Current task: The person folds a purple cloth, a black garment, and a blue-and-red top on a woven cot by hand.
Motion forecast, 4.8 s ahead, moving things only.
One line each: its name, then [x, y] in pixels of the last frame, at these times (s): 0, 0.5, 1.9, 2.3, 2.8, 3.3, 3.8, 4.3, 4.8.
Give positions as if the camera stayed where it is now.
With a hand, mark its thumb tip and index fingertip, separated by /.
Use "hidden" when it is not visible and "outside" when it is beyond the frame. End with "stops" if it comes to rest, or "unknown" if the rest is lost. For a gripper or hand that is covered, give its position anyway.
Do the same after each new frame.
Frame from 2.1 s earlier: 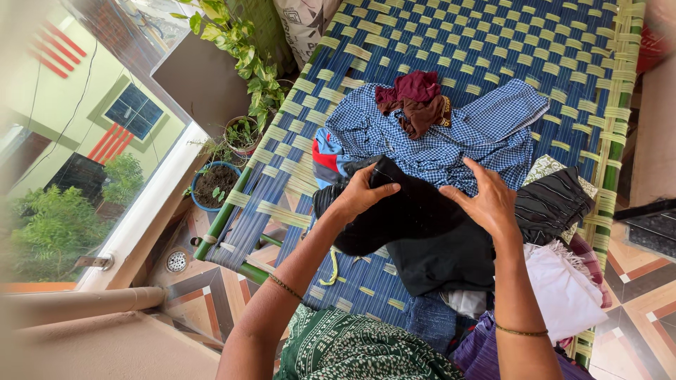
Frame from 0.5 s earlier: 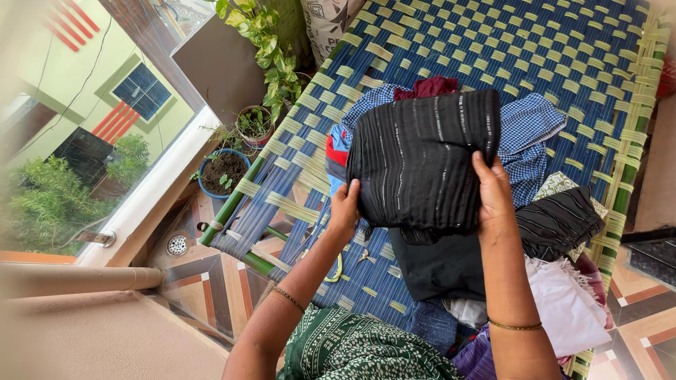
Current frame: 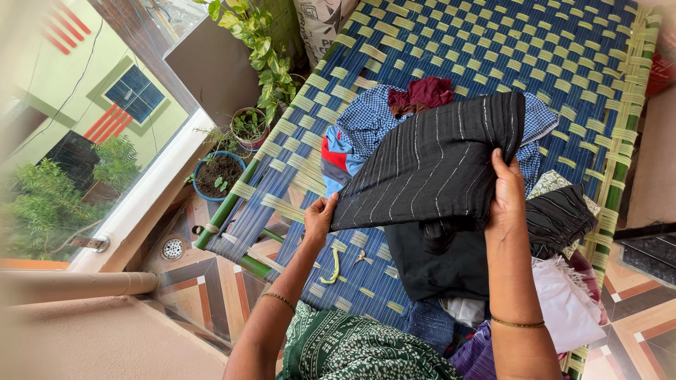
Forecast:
black cloth with thin silver stripes: [438, 169] [436, 172] [433, 191] [447, 177] [401, 179] [378, 198] [390, 198] [394, 190] [424, 179]
left hand: [334, 194]/[335, 207] [340, 199]/[343, 206] [333, 190]/[331, 162] [333, 190]/[324, 175] [370, 176]/[397, 188] [350, 174]/[389, 180] [360, 173]/[395, 179] [372, 174]/[402, 176] [386, 182]/[385, 187]
right hand: [497, 150]/[496, 138] [495, 148]/[490, 137] [494, 165]/[487, 156] [488, 155]/[488, 139] [430, 165]/[420, 153] [412, 173]/[401, 169] [438, 186]/[450, 164] [382, 222]/[414, 182] [440, 204]/[428, 200]

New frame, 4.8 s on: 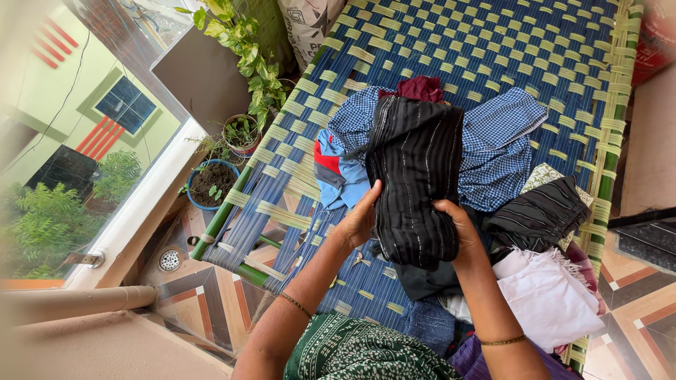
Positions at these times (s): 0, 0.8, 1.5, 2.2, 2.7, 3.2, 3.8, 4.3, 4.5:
black cloth with thin silver stripes: [416, 177] [416, 211] [412, 198] [452, 189] [459, 221] [458, 260] [489, 337] [487, 310] [474, 295]
left hand: [378, 183]/[379, 187] [395, 221]/[386, 181] [387, 210]/[390, 179] [379, 201]/[380, 200] [410, 216]/[408, 217] [399, 227]/[399, 229] [402, 253]/[398, 250] [420, 283]/[427, 280] [426, 300]/[439, 291]
right hand: [434, 202]/[421, 198] [464, 178]/[464, 166] [469, 164]/[478, 147] [453, 211]/[452, 201] [464, 250]/[461, 243] [450, 288]/[449, 280] [477, 354]/[483, 348] [470, 329]/[483, 328] [446, 318]/[460, 311]

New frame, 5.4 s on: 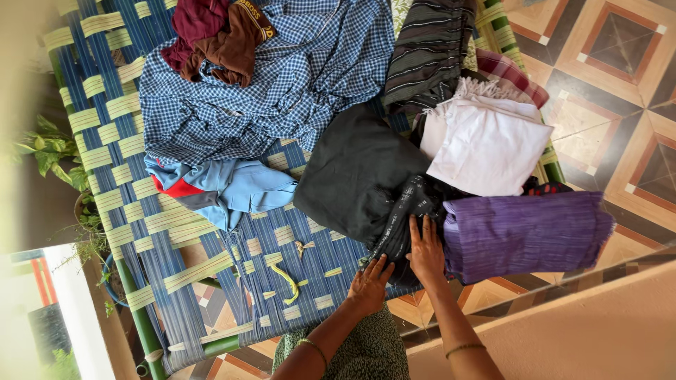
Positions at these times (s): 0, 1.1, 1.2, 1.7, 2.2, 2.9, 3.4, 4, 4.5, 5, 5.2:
black cloth with thin silver stripes: [407, 227] [401, 295] stops
light blue and red top: [219, 188] [219, 188] [219, 188] [219, 188] [219, 188] [233, 238] [223, 246] [217, 253] [200, 245] [199, 327] [200, 302]
left hand: [385, 293]/[393, 263] [307, 293]/[304, 272] [294, 291]/[290, 270] [256, 278]/[243, 255] [237, 267]/[214, 247] [247, 268]/[238, 276] [233, 287]/[221, 257] [227, 284]/[198, 254] [148, 284]/[168, 264] [124, 325]/[145, 293] [117, 283]/[137, 276]
right hand: [407, 253]/[413, 214] [351, 262]/[350, 240] [344, 262]/[341, 242] [295, 240]/[290, 229] [224, 210]/[207, 198] [241, 293]/[249, 280] [258, 282]/[244, 269] [211, 272]/[182, 256] [207, 282]/[210, 225] [219, 288]/[236, 283] [223, 284]/[232, 276]

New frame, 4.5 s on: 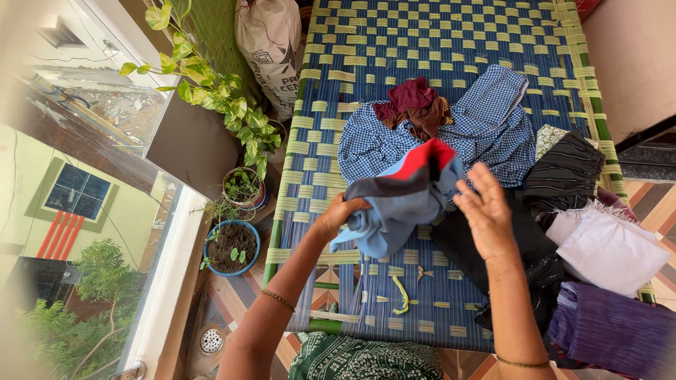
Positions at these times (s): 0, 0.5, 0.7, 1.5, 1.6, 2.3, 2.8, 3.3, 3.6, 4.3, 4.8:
light blue and red top: [399, 198] [385, 247] [393, 230] [389, 212] [398, 199] [462, 196] [448, 219] [400, 218] [403, 207] [435, 244] [439, 248]
left hand: [366, 205]/[368, 203] [414, 198]/[415, 192] [403, 179]/[399, 185] [406, 179]/[404, 169] [415, 184]/[409, 165] [411, 228]/[404, 196] [408, 190]/[413, 191] [386, 167]/[398, 166] [384, 164]/[396, 159] [400, 202]/[415, 179] [407, 224]/[439, 196]
right hand: [464, 196]/[481, 165] [410, 227]/[414, 232] [426, 220]/[423, 223] [401, 221]/[409, 202] [381, 241]/[389, 219] [498, 191]/[494, 166] [502, 192]/[521, 178] [407, 252]/[411, 230] [404, 234]/[417, 211] [477, 214]/[473, 208] [496, 229]/[492, 216]

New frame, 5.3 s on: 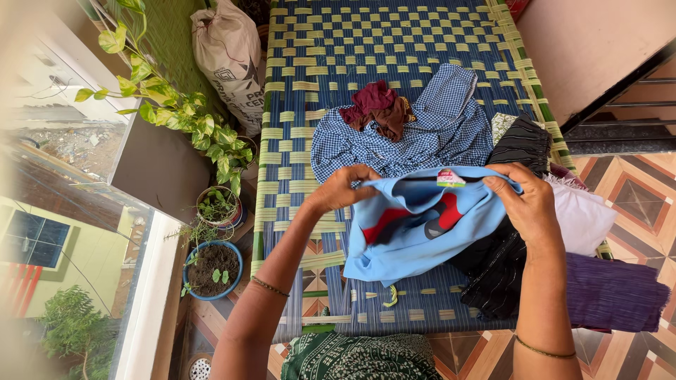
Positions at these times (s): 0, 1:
light blue and red top: [423, 222] [436, 227]
left hand: [376, 193]/[381, 185] [362, 182]/[366, 181]
right hand: [484, 180]/[484, 170] [557, 221]/[539, 213]

